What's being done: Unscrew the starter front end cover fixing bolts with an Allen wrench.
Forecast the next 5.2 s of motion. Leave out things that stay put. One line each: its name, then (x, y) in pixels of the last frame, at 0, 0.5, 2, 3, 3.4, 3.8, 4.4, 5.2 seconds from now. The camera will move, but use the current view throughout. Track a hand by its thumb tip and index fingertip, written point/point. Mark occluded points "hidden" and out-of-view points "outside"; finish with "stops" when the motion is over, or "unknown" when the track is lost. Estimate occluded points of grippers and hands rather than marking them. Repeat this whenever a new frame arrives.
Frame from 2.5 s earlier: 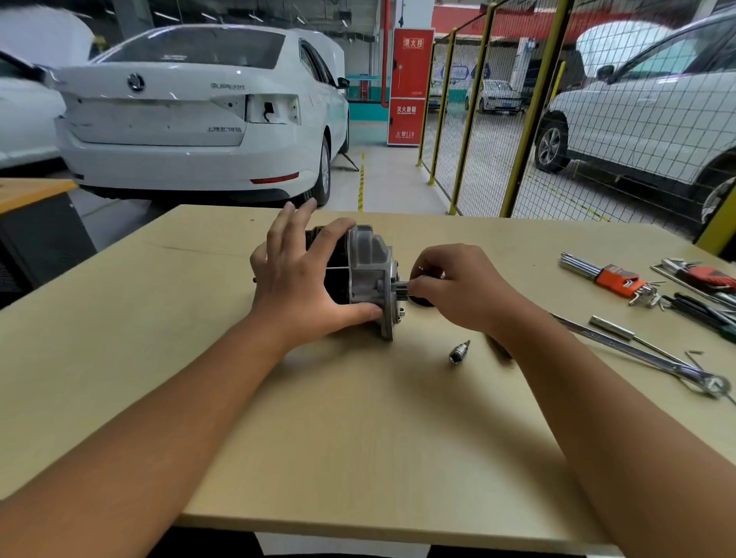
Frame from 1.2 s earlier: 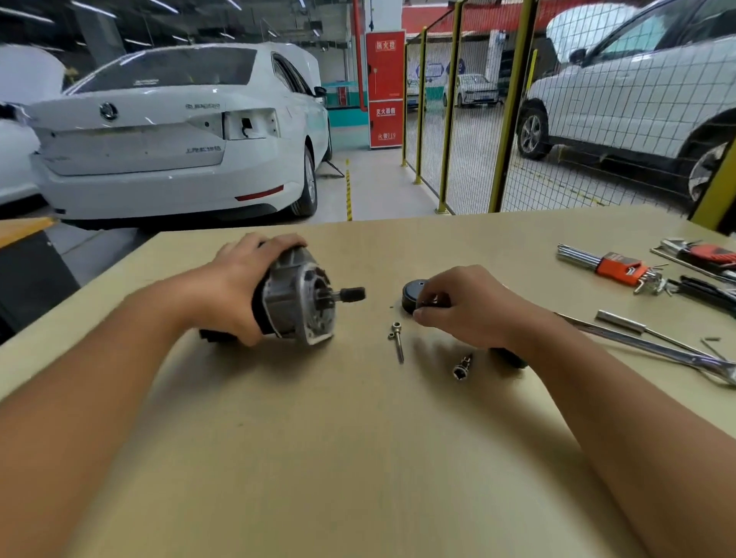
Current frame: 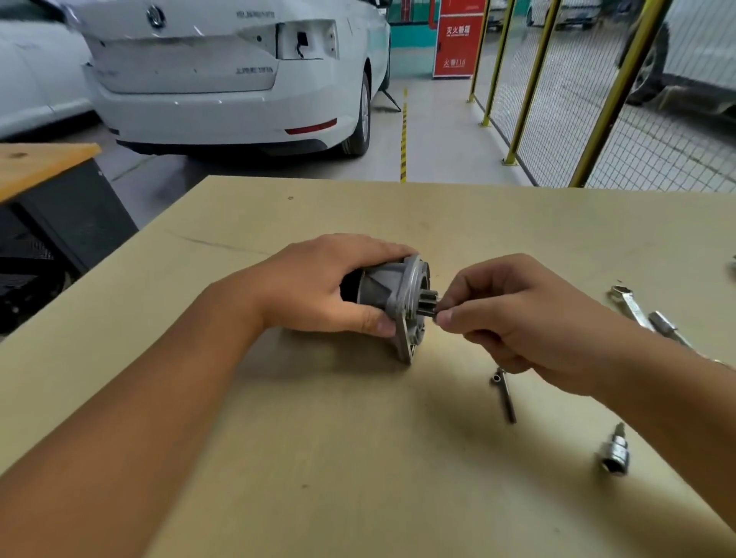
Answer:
black and silver starter motor: (362, 293) (367, 307) (394, 325) (391, 322) (391, 319) (390, 323) (390, 329) (387, 330)
dark L-shaped Allen wrench: (437, 314) (437, 343) (486, 352) (473, 361) (468, 367) (472, 370) (471, 372) (464, 374)
left hand: (396, 330)/(418, 254) (395, 334)/(412, 266) (419, 351)/(431, 278) (406, 342)/(434, 281) (399, 335)/(421, 279) (412, 352)/(419, 279) (412, 387)/(427, 279) (417, 375)/(418, 288)
right hand: (437, 325)/(448, 333) (444, 357)/(449, 362) (493, 366)/(503, 379) (480, 380)/(487, 381) (473, 377)/(485, 389) (473, 373)/(479, 386) (473, 372)/(477, 386) (467, 385)/(482, 399)

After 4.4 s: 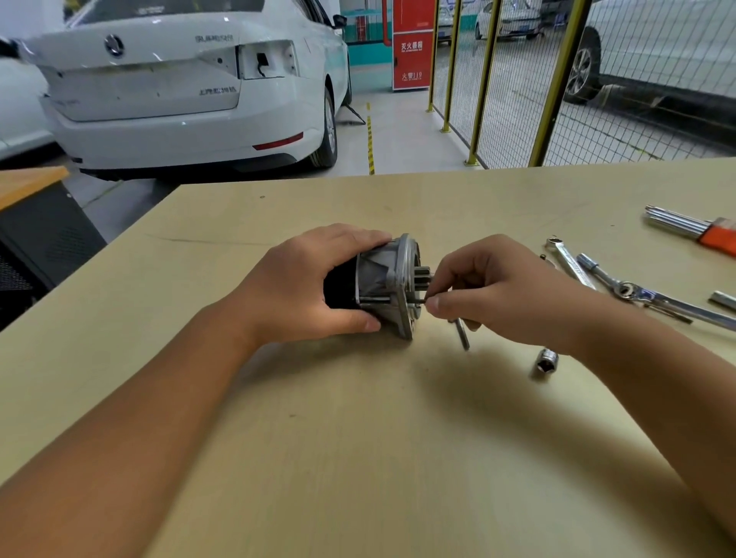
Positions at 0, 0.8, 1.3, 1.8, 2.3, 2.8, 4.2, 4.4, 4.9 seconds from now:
black and silver starter motor: (357, 281) (355, 282) (349, 286) (352, 288) (346, 285) (348, 282) (336, 278) (341, 272) (364, 278)
dark L-shaped Allen wrench: (424, 301) (420, 304) (407, 311) (422, 315) (452, 309) (453, 307) (454, 249) (459, 234) (477, 262)
left hand: (379, 326)/(385, 237) (382, 313)/(379, 246) (384, 320)/(383, 248) (407, 311)/(398, 309) (394, 302)/(391, 303) (400, 299)/(407, 292) (361, 314)/(364, 243) (361, 295)/(363, 242) (395, 299)/(382, 248)
right hand: (427, 303)/(430, 311) (423, 315)/(435, 321) (408, 312)/(422, 322) (434, 315)/(421, 298) (467, 348)/(491, 359) (467, 342)/(496, 352) (481, 281)/(468, 306) (469, 276)/(451, 280) (433, 305)/(448, 295)

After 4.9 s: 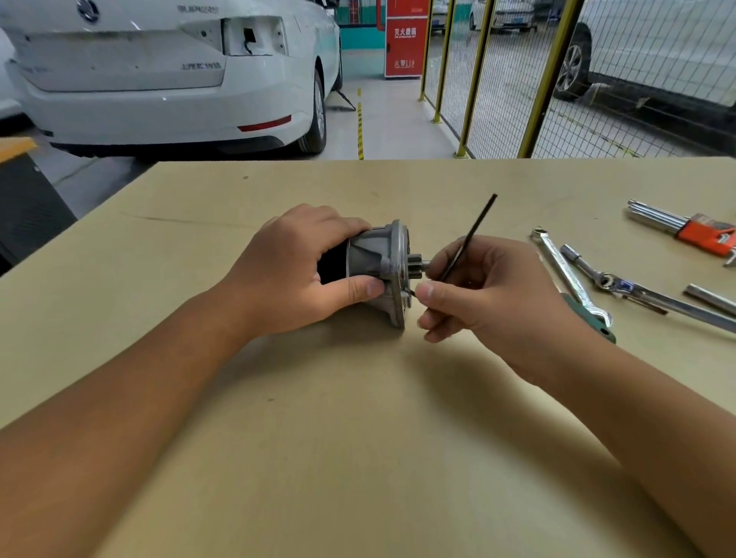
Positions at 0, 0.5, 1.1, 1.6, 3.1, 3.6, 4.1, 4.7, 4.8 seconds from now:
dark L-shaped Allen wrench: (463, 247) (459, 238) (438, 230) (429, 248) hidden (437, 359) (426, 365) (501, 307) (464, 292)
right hand: (418, 291)/(433, 280) (430, 289)/(441, 273) (422, 272)/(435, 269) (423, 285)/(440, 283) (419, 323)/(432, 354) (410, 415)/(416, 364) (419, 327)/(421, 307) (463, 263)/(452, 251) (466, 253)/(456, 231)

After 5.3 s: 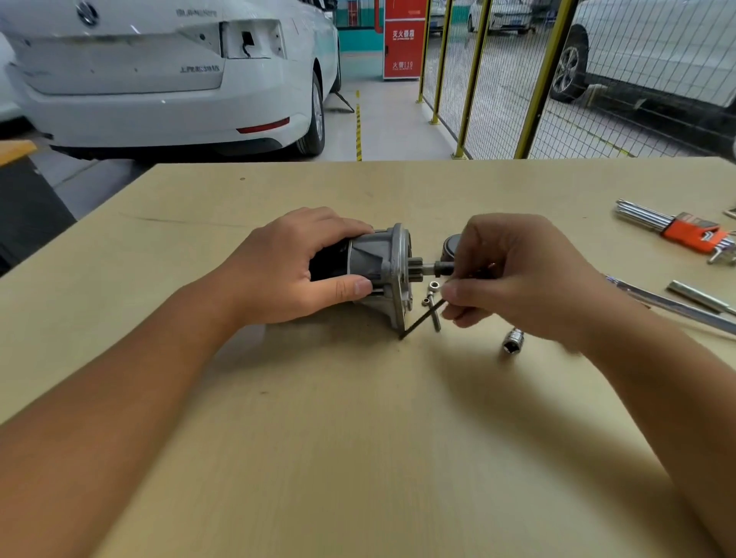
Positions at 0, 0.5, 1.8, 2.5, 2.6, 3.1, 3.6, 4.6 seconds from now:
black and silver starter motor: (348, 263) (347, 262) (348, 263) (348, 275) (347, 275) (346, 271) (340, 267) (333, 252)
dark L-shaped Allen wrench: (438, 306) (460, 263) (433, 284) (440, 276) (450, 281) (463, 284) (446, 274) (421, 274)
left hand: (368, 280)/(367, 234) (364, 281)/(365, 233) (367, 281)/(369, 233) (438, 280)/(424, 279) (430, 279)/(420, 278) (416, 285)/(412, 246) (375, 309)/(363, 226) (335, 282)/(349, 209)
right hand: (446, 290)/(458, 276) (490, 250)/(469, 252) (445, 283)/(450, 303) (439, 280)/(440, 276) (459, 279)/(454, 271) (478, 307)/(498, 320) (474, 289)/(479, 288) (435, 275)/(443, 252)

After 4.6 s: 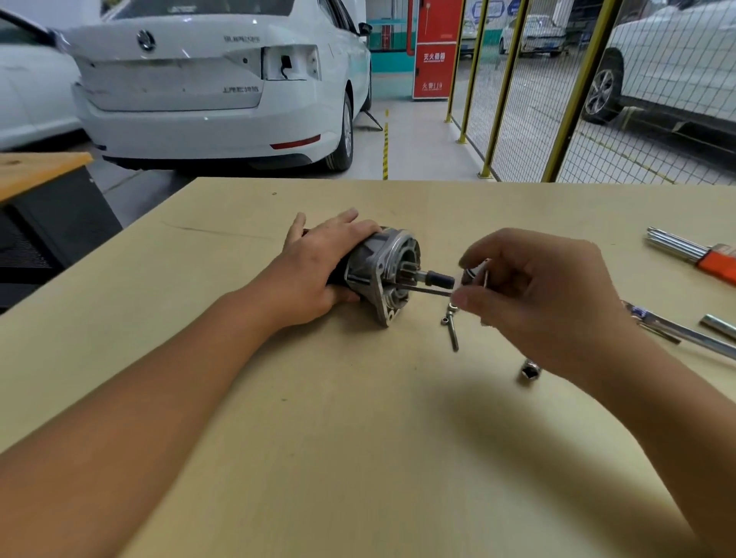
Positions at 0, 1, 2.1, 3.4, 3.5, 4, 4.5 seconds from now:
dark L-shaped Allen wrench: (442, 292) (422, 307) (426, 295) (424, 306) (425, 297) stops
left hand: (357, 296)/(374, 227) (355, 288)/(366, 217) (358, 287)/(368, 217) (359, 294)/(364, 220) (359, 294)/(364, 220) (364, 297)/(367, 224) (377, 266)/(377, 221)
right hand: (456, 295)/(464, 273) (437, 285)/(439, 344) (432, 299)/(435, 335) (431, 304)/(439, 327) (431, 298)/(442, 323) (438, 297)/(449, 323) (437, 298)/(449, 326)

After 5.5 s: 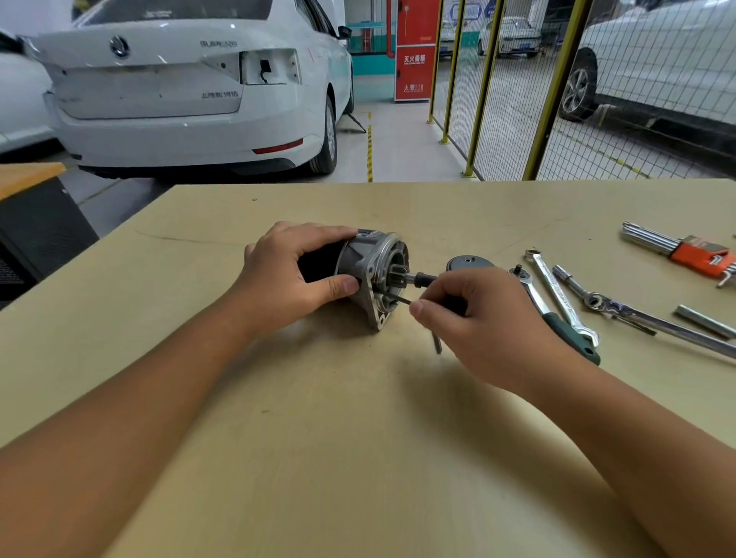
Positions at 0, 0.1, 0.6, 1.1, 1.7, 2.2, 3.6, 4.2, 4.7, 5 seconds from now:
dark L-shaped Allen wrench: (408, 301) (410, 300) (405, 301) (422, 306) (419, 300) (430, 305) (436, 311) (419, 300) (413, 300) (413, 294)
left hand: (359, 278)/(358, 223) (363, 281)/(361, 225) (401, 302)/(407, 278) (401, 284)/(398, 285) (400, 282)/(396, 283) (406, 287)/(403, 283) (406, 288)/(394, 286) (344, 270)/(339, 239) (345, 277)/(344, 240) (345, 277)/(344, 239)
right hand: (414, 301)/(423, 323) (417, 301)/(428, 319) (417, 306)/(409, 300) (418, 279)/(418, 305) (424, 298)/(437, 320) (428, 317)/(448, 322) (430, 284)/(431, 330) (421, 305)/(435, 318) (422, 289)/(439, 324) (424, 290)/(434, 309)

